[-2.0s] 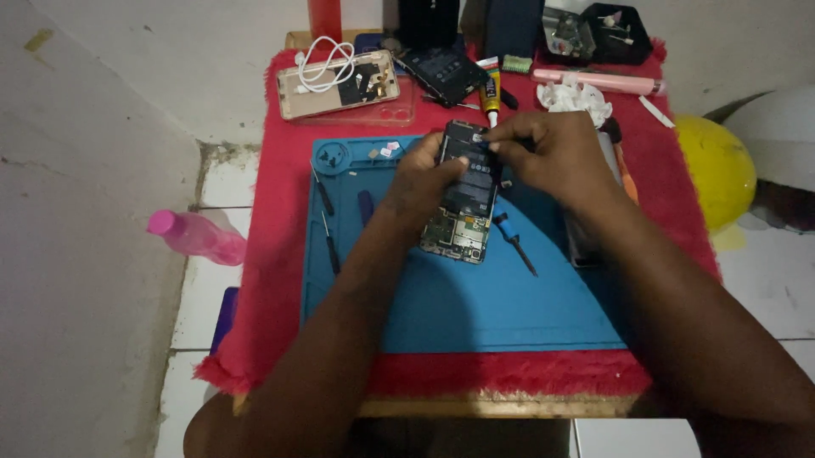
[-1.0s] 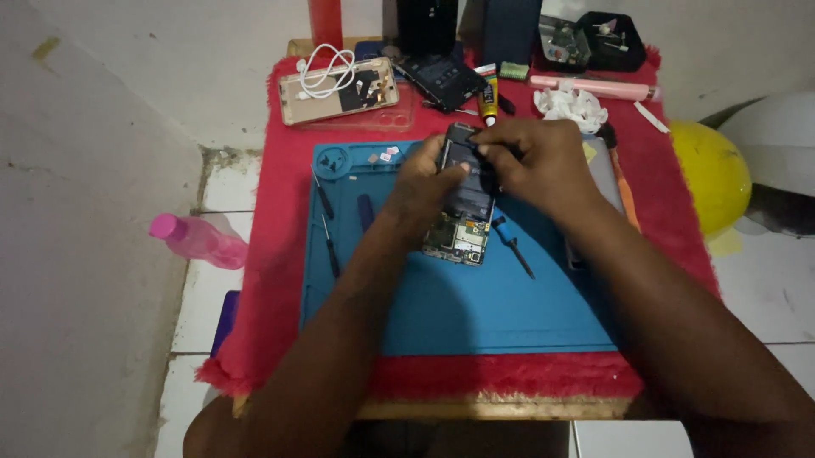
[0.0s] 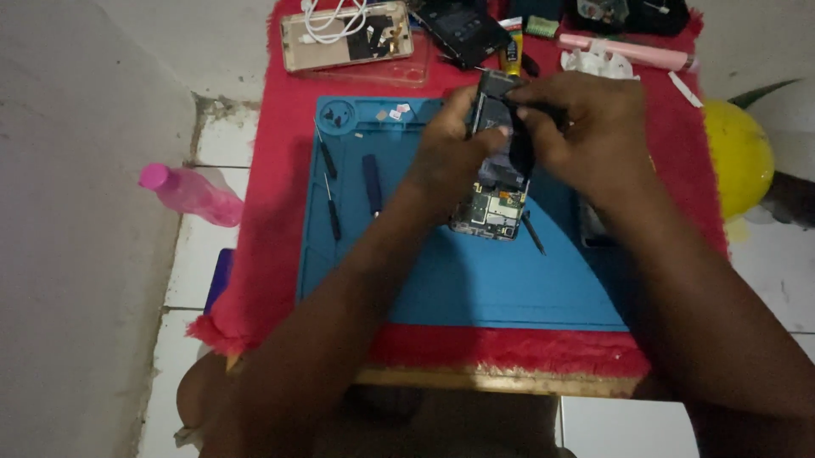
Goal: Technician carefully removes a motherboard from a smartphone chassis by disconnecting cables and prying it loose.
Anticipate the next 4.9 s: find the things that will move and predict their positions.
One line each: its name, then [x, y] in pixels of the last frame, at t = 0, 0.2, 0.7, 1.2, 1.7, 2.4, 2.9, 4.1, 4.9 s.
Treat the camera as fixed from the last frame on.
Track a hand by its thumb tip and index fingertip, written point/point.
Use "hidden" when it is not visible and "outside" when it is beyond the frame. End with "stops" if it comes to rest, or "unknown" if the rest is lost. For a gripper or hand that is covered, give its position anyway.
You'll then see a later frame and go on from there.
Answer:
opened smartphone chassis: [497, 158] [500, 159] [499, 177] [496, 187] [497, 175] [496, 177] [500, 173] [495, 170] [494, 165]
black phone battery: [502, 142] [504, 145] [502, 164] [495, 175] [497, 160] [495, 162] [500, 159] [493, 156] [496, 152]
dark blue plastic pry stick: [535, 109] [537, 110] [532, 129] hidden hidden hidden hidden hidden [533, 109]
black phone speaker cover: [499, 83] [500, 86] [492, 108] [494, 118] [500, 104] [505, 108] [509, 103] [501, 104] [495, 101]
left hand: [501, 129]/[500, 91] [504, 128]/[503, 96] [498, 147]/[497, 118] [489, 165]/[491, 118] [514, 148]/[475, 99] [498, 156]/[476, 98] [499, 157]/[495, 103] [503, 145]/[476, 105] [498, 146]/[478, 97]
right hand: [521, 109]/[515, 94] [522, 112]/[517, 95] [521, 136]/[508, 111] [513, 148]/[495, 129] [512, 133]/[500, 120] [520, 132]/[501, 119] [518, 138]/[512, 118] [510, 121]/[500, 110] [504, 118]/[499, 105]

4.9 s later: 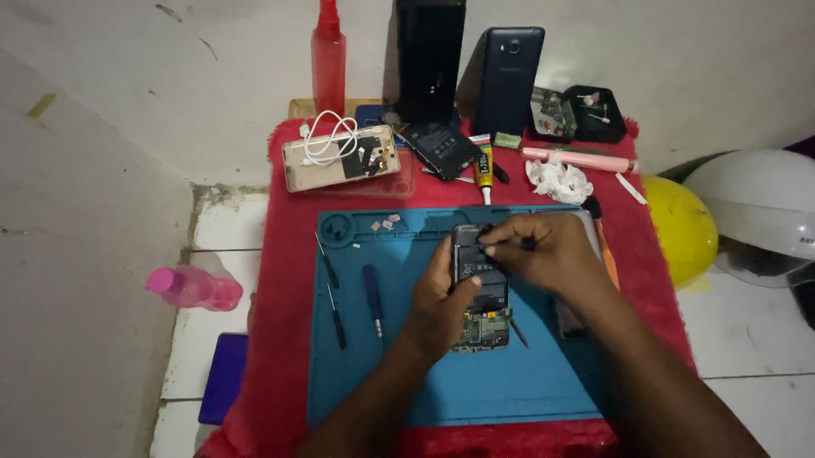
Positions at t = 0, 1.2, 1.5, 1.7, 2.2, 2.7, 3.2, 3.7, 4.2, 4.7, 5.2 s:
right hand: [486, 250]/[481, 241] [485, 258]/[471, 248] [489, 254]/[480, 239] [491, 249]/[491, 242] [503, 241]/[500, 241] [499, 242]/[493, 239] [505, 247]/[500, 243] [492, 249]/[487, 243] [499, 249]/[490, 244] [493, 244]/[492, 240] [490, 246]/[488, 214]

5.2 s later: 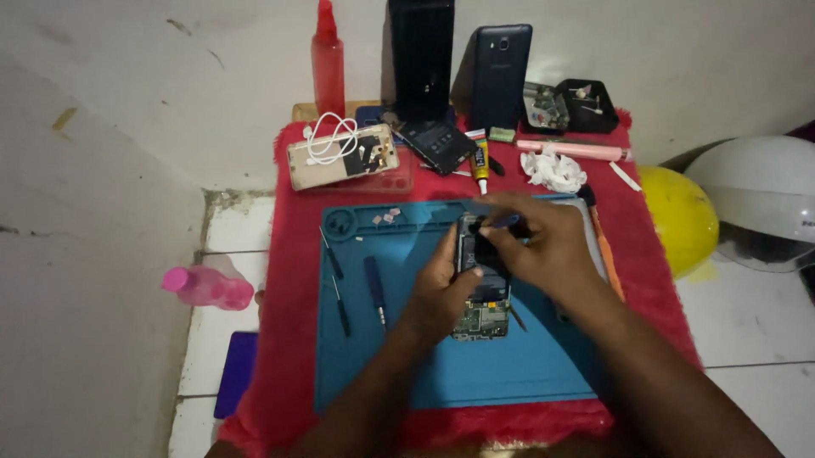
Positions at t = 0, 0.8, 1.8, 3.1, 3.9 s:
left hand: [483, 274]/[468, 216] [480, 271]/[468, 216] [487, 275]/[457, 202] [481, 268]/[487, 252] [472, 260]/[475, 236]
right hand: [482, 231]/[478, 200] [474, 229]/[472, 193] [488, 222]/[491, 171] [511, 221]/[490, 207] [511, 237]/[509, 236]

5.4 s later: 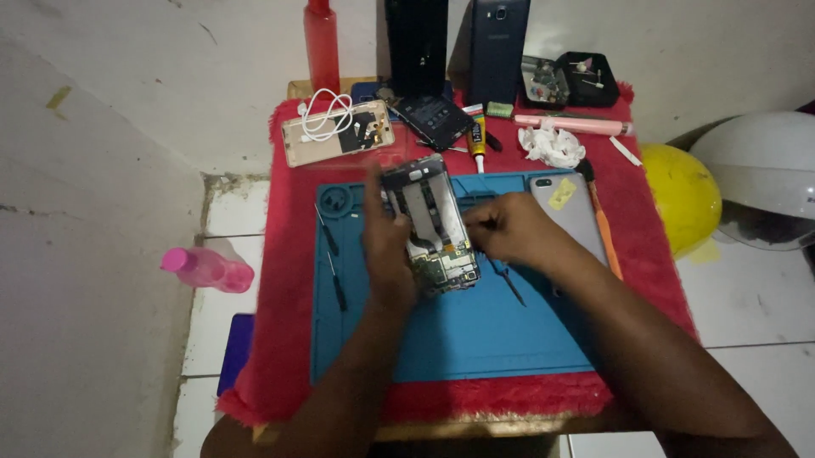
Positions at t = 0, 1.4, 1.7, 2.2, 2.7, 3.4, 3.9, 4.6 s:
opened smartphone chassis: [429, 225] [427, 227] [425, 225] [423, 222] [447, 233] [450, 239] [457, 247] [458, 249]
blue opening pick: hidden hidden [481, 210] [474, 229] [483, 232] [484, 233] hidden hidden
black phone speaker cover: [413, 170] [414, 174] [409, 171] [402, 171] [436, 182] [443, 187] [455, 195] [465, 194]
left hand: [428, 223]/[405, 169] [420, 208]/[377, 164] [408, 209]/[368, 166] [430, 214]/[383, 166] [439, 224]/[403, 172] [440, 226]/[416, 175] [453, 232]/[428, 176] [424, 216]/[445, 195]
right hand: [461, 229]/[453, 232] [489, 229]/[477, 224] [492, 219]/[480, 215] [478, 241]/[457, 220] [480, 242]/[473, 236] [484, 240]/[470, 230] [459, 216]/[458, 178] [462, 203]/[458, 178]

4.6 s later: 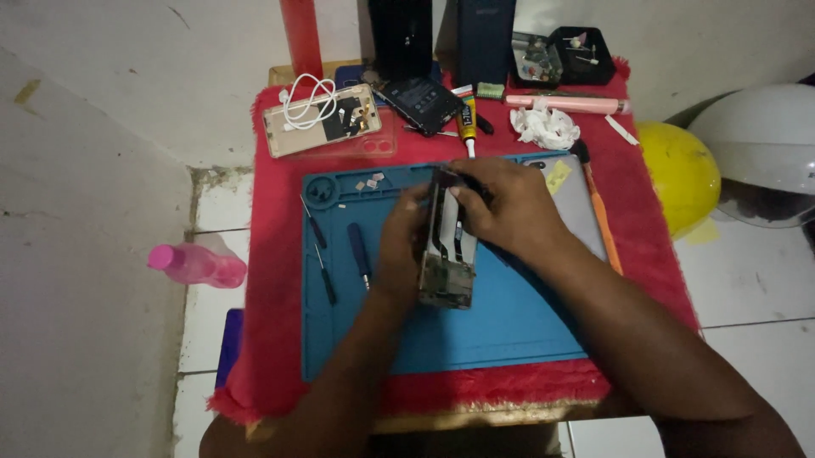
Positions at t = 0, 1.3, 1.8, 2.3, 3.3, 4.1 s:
opened smartphone chassis: [450, 238] [444, 255] [446, 253] [436, 242] [391, 222] [396, 221]
blue opening pick: hidden hidden hidden hidden [427, 214] [482, 172]
black phone speaker cover: [456, 179] [457, 198] [456, 197] [445, 181] hidden [444, 218]
left hand: [414, 204]/[436, 182] [449, 203]/[457, 178] [456, 204]/[454, 172] [429, 194]/[438, 163] [363, 183]/[408, 174] [362, 182]/[418, 189]
right hand: [453, 189]/[448, 163] [452, 199]/[428, 175] [450, 197]/[428, 175] [449, 192]/[433, 160] [432, 217]/[413, 172] [491, 193]/[477, 169]

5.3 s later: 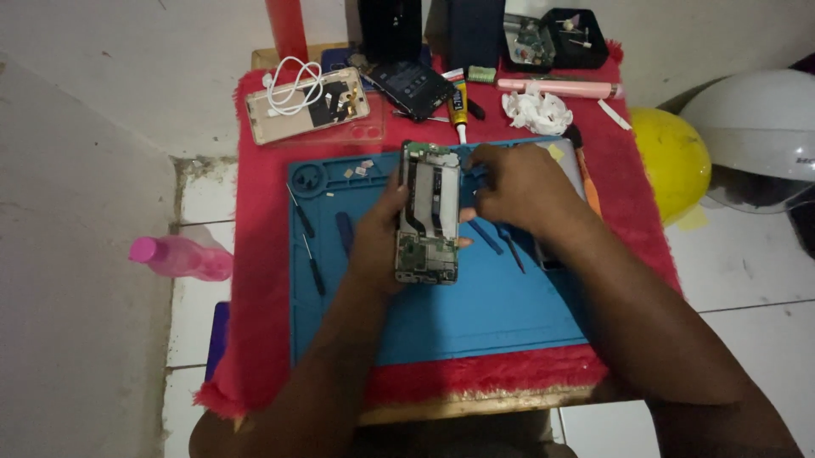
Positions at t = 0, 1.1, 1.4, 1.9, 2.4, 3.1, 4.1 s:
opened smartphone chassis: [429, 212] [437, 217] [441, 220] [446, 229] [447, 228] [463, 230] [463, 229]
left hand: [408, 183]/[421, 154] [425, 195]/[431, 154] [428, 200]/[427, 154] [433, 206]/[421, 153] [432, 214]/[411, 156] [419, 188]/[426, 169] [418, 189]/[432, 170]
right hand: [479, 197]/[465, 168] [463, 163]/[448, 149] [458, 160]/[443, 150] [461, 160]/[448, 147] [450, 169]/[439, 151] [453, 174]/[440, 159] [439, 189]/[435, 117]

